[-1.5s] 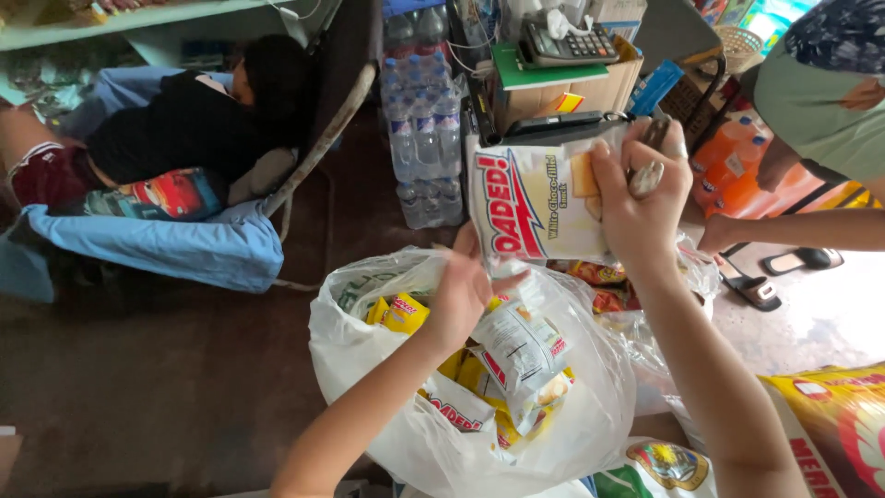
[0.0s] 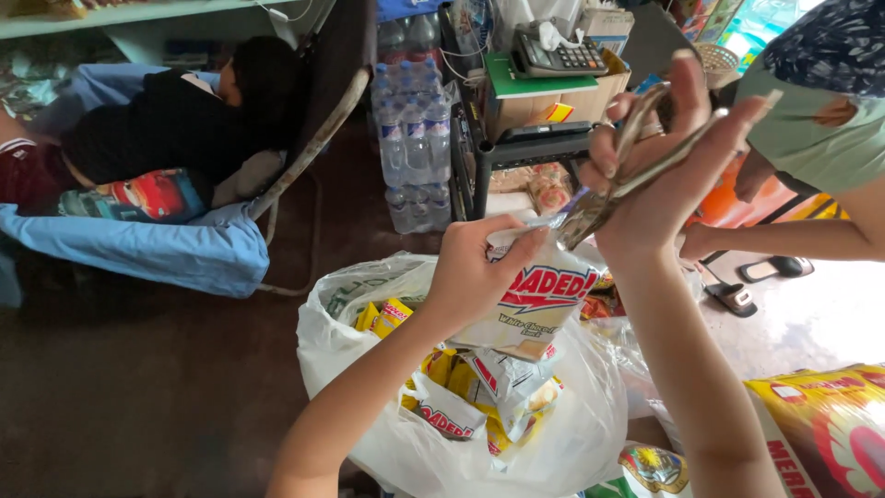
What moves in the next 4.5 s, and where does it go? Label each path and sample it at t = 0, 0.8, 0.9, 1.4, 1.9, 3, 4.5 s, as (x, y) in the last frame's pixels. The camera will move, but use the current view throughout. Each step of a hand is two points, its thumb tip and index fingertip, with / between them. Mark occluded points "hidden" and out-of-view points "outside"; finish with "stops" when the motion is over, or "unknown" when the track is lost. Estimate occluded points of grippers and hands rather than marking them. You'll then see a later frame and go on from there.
metal plier-style hole punch: (619, 173) (582, 181) (580, 179) (573, 178) (571, 178) (530, 142) hidden
white Loaded snack packet: (528, 297) (527, 304) (527, 304) (522, 302) (520, 299) (499, 279) (462, 376)
left hand: (547, 232)/(536, 255) (542, 237)/(547, 246) (542, 236)/(547, 248) (536, 234)/(540, 250) (533, 232)/(538, 247) (570, 144)/(556, 72) (458, 347)/(470, 338)
right hand: (752, 116)/(671, 61) (658, 76)/(573, 109) (654, 74)/(572, 107) (648, 70)/(568, 105) (635, 74)/(565, 105) (542, 117)/(527, 121) (564, 294)/(561, 289)

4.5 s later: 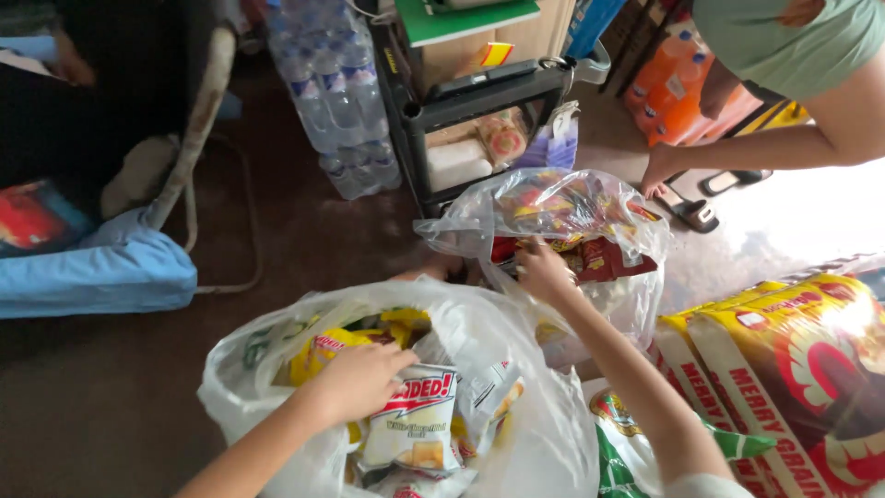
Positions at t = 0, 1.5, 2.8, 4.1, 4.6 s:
metal plier-style hole punch: hidden hidden (636, 262) (509, 348) outside
white Loaded snack packet: (411, 412) (401, 407) (389, 438) stops
white Loaded snack packet: hidden hidden (494, 323) (410, 446) (401, 432)
left hand: (400, 383)/(415, 364) (396, 377)/(401, 359) (438, 383)/(438, 305) (407, 428)/(417, 389) (395, 381)/(412, 379)
right hand: (521, 269)/(518, 262) (543, 261)/(551, 246) (552, 255)/(580, 280) (437, 369)/(441, 369) unknown

